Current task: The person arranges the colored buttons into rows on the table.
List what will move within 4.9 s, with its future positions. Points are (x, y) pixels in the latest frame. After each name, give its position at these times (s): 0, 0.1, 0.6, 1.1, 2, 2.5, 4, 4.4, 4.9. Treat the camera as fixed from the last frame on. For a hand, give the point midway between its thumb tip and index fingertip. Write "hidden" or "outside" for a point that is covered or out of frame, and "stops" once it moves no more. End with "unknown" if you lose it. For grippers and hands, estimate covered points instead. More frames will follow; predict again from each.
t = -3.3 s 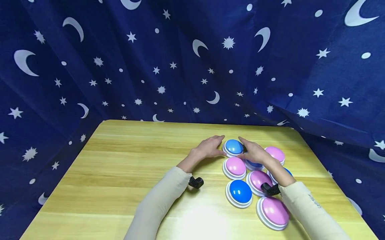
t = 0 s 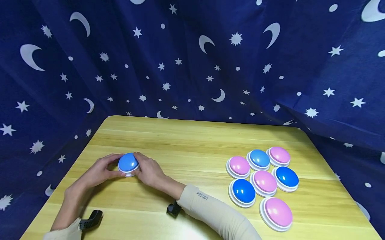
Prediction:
pink button: (239, 167) (239, 167) (239, 167) (239, 167) (239, 167) (239, 167) (227, 159) (210, 155) (187, 154)
left hand: (129, 167) (128, 167) (137, 154) (174, 141) (226, 157) (237, 167) (228, 161) (212, 156) (187, 156)
right hand: (134, 164) (134, 164) (143, 157) (190, 141) (244, 159) (249, 168) (235, 160) (219, 155) (195, 155)

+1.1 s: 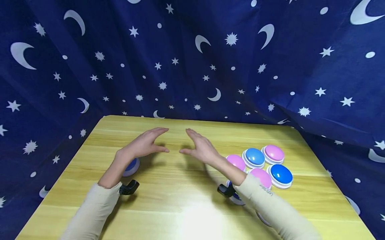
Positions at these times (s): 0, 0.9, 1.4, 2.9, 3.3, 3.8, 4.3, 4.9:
pink button: (236, 164) (236, 164) (236, 164) (223, 158) (207, 153) (184, 153) (167, 157) (156, 163)
left hand: (171, 141) (223, 155) (233, 166) (225, 159) (208, 155) (184, 155) (167, 159) (154, 166)
right hand: (187, 140) (240, 157) (245, 166) (232, 158) (216, 154) (192, 153) (174, 157) (162, 163)

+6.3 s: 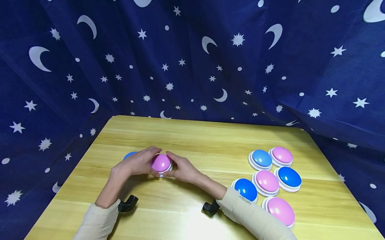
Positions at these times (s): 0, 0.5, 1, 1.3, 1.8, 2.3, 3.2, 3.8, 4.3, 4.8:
dark blue button: (245, 191) (245, 191) (245, 191) (245, 191) (245, 191) (244, 192) (239, 183) (216, 169) (199, 166) (193, 167)
left hand: (164, 165) (189, 161) (230, 181) (242, 187) (246, 191) (246, 193) (241, 186) (219, 171) (201, 169) (194, 171)
right hand: (168, 164) (192, 156) (237, 165) (251, 178) (251, 190) (252, 194) (246, 185) (225, 170) (206, 166) (199, 168)

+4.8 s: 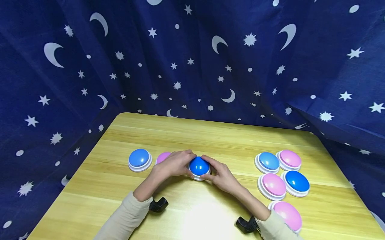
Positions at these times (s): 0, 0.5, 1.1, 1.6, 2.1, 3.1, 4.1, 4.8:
pink button: (286, 216) (286, 216) (286, 216) (286, 216) (286, 216) (286, 216) (286, 218) (279, 211)
left hand: (200, 171) (197, 172) (198, 172) (209, 168) (245, 181) (280, 216) (281, 222) (275, 214)
right hand: (205, 168) (202, 170) (203, 170) (215, 166) (262, 172) (305, 217) (296, 221) (287, 213)

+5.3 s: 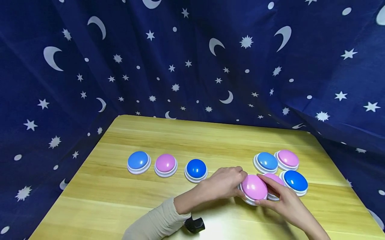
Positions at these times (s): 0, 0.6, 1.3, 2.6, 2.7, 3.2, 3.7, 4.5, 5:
pink button: (254, 189) (228, 174) stops
pink button: (273, 185) (273, 185) (273, 185) (273, 185) (273, 185) (273, 185) (273, 185) (273, 186) (264, 170)
left hand: (251, 194) (227, 179) (227, 179) (258, 180) (263, 182) (272, 192) (271, 192) (271, 191) (263, 175)
right hand: (262, 191) (236, 175) (235, 175) (273, 179) (281, 181) (294, 193) (287, 195) (286, 192) (277, 174)

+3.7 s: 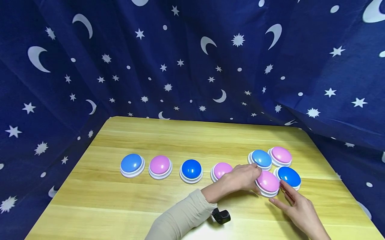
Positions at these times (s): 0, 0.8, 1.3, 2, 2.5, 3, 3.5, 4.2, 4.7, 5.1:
pink button: (267, 183) (267, 183) (259, 168) (193, 135) (155, 136) (143, 142) (141, 144) stops
left hand: (266, 189) (266, 188) (257, 173) (192, 141) (155, 140) (144, 145) (141, 147) (138, 140) (185, 131) (228, 143)
right hand: (281, 192) (281, 188) (272, 172) (203, 136) (164, 135) (153, 139) (151, 142) (154, 140) (199, 130) (251, 137)

